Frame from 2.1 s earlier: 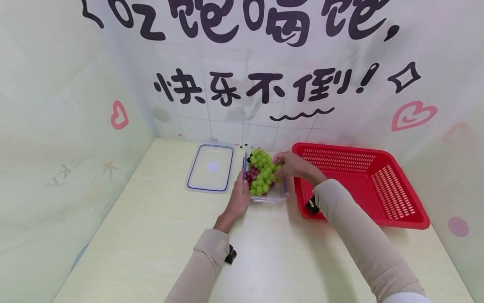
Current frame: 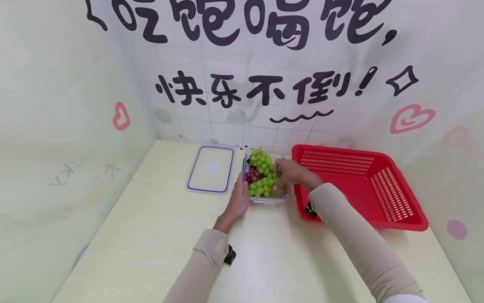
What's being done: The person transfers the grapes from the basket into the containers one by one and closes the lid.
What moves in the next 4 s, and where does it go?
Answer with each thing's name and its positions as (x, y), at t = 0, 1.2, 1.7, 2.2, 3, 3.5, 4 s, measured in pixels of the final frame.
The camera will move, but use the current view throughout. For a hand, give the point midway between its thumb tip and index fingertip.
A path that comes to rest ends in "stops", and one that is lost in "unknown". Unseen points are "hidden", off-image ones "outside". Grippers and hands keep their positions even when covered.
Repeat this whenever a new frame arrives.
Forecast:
left hand: (237, 175) (235, 173) (231, 170) (218, 164) (194, 155) (186, 157) (184, 161)
right hand: (267, 181) (269, 170) (264, 158) (257, 150) (227, 161) (219, 166) (218, 167)

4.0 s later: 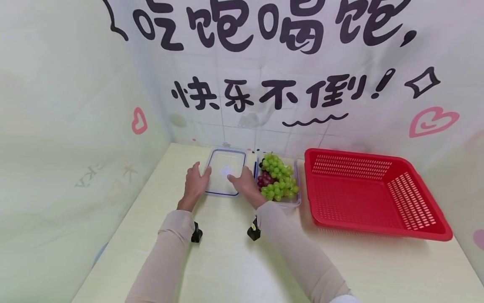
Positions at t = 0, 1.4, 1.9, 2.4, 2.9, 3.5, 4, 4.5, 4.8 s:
clear plastic lid with blue rim: (225, 173) (222, 178) (219, 179) (215, 179) (214, 178) (225, 171) (236, 167) (245, 165) (250, 163)
left hand: (197, 164) (195, 172) (192, 179) (189, 178) (188, 175) (197, 167) (209, 163) (216, 161) (221, 158)
right hand: (231, 171) (231, 179) (231, 182) (229, 181) (229, 179) (239, 172) (251, 167) (260, 165) (265, 163)

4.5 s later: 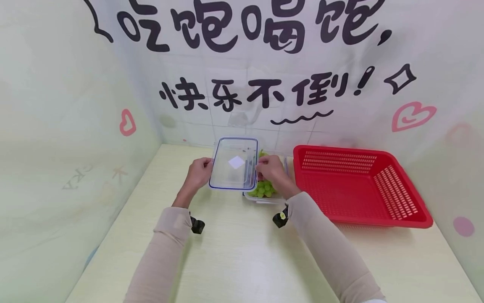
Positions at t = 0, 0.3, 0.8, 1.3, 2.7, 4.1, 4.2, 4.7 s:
clear plastic lid with blue rim: (235, 163) (239, 161) (250, 162) (258, 162) (268, 145) (270, 143) (270, 149) (269, 157)
left hand: (207, 160) (211, 158) (221, 159) (229, 159) (237, 147) (237, 147) (237, 148) (241, 152)
right hand: (249, 163) (254, 161) (264, 160) (272, 161) (285, 148) (287, 145) (287, 145) (281, 151)

